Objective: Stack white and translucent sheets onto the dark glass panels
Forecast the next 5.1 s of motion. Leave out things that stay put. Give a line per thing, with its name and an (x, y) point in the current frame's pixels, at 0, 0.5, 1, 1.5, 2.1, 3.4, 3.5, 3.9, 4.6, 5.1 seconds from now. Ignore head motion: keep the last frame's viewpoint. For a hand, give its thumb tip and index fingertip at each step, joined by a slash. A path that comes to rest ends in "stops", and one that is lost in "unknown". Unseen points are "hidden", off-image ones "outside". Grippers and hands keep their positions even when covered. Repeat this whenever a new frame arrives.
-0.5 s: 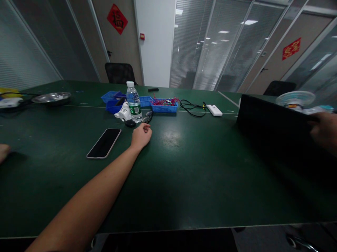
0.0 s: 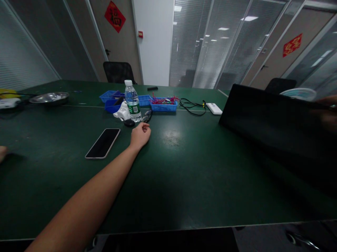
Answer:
dark glass panel: hidden (217, 146) (184, 151) (193, 176) stops
translucent sheet: hidden hidden hidden hidden hidden hidden hidden (191, 156) (181, 157) (181, 157)
left hand: (113, 129)/(114, 127) (112, 128)/(113, 128) (120, 136)/(117, 132) (124, 139)/(117, 129) (123, 139)/(117, 130) (115, 132)/(116, 134) (114, 130)/(116, 132) (118, 136)/(116, 130) (109, 134)/(115, 129) (113, 134)/(114, 129)

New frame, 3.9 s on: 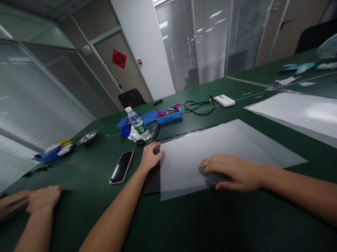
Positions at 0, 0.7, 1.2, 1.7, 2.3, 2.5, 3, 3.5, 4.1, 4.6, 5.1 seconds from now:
glossy white sheet: (303, 113) (303, 113) (303, 113) (303, 113) (303, 113) (303, 113) (324, 114) (330, 119) (322, 123) (318, 125) (330, 129)
translucent sheet: (219, 155) (207, 157) stops
left hand: (127, 151)/(125, 144) (119, 150)/(123, 144) (122, 150)/(122, 144) stops
right hand: (182, 188)/(170, 176) (198, 141)/(192, 131) (197, 143)/(190, 133) (197, 144)/(191, 134) (199, 139)/(194, 130) (219, 121)/(223, 110) (237, 118)/(250, 119) (231, 118)/(247, 120) (223, 121)/(239, 117) (219, 124)/(231, 120) (224, 121)/(231, 119)

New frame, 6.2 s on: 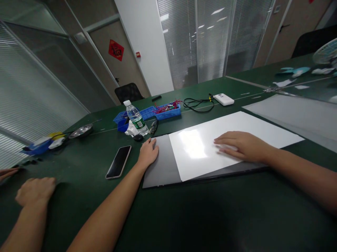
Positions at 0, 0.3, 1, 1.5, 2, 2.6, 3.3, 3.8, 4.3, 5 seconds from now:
glossy white sheet: (226, 143) (224, 145) (202, 141) (199, 140) (198, 144) (200, 148) (202, 153) stops
translucent sheet: (303, 115) (303, 115) (303, 115) (303, 115) (303, 115) (303, 115) (303, 115) (303, 115) (304, 114) (318, 107)
right hand: (188, 150)/(179, 144) (205, 128)/(205, 123) (201, 130)/(202, 127) (208, 125)/(211, 117) unknown

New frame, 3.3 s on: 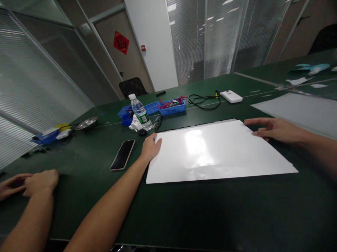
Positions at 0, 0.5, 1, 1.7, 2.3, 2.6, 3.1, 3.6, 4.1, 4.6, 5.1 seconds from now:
translucent sheet: (305, 112) (305, 112) (331, 114) outside (246, 139) (234, 146) (231, 147) (225, 149) (220, 152) (214, 152) (211, 153)
right hand: (216, 132)/(211, 124) (212, 131)/(213, 125) (244, 119)/(262, 121) (265, 111)/(269, 116) (182, 157)/(188, 159) (180, 171)/(178, 169) (183, 180)/(173, 170) (187, 179)/(170, 164) (211, 128)/(209, 123) (206, 131)/(206, 120) (205, 132)/(201, 125)

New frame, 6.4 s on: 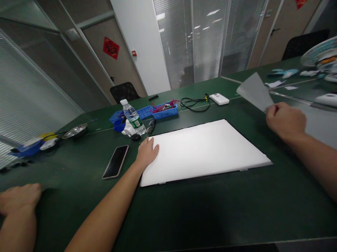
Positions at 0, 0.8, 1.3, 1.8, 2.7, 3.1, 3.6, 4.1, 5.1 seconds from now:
translucent sheet: hidden (207, 141) (205, 144) (203, 145) (200, 147) (199, 148) stops

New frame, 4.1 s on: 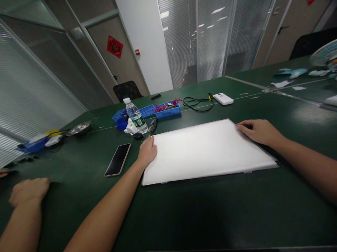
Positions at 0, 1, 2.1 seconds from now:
right hand: (203, 126)/(202, 127) (204, 125)/(203, 126) (198, 131)/(194, 128)

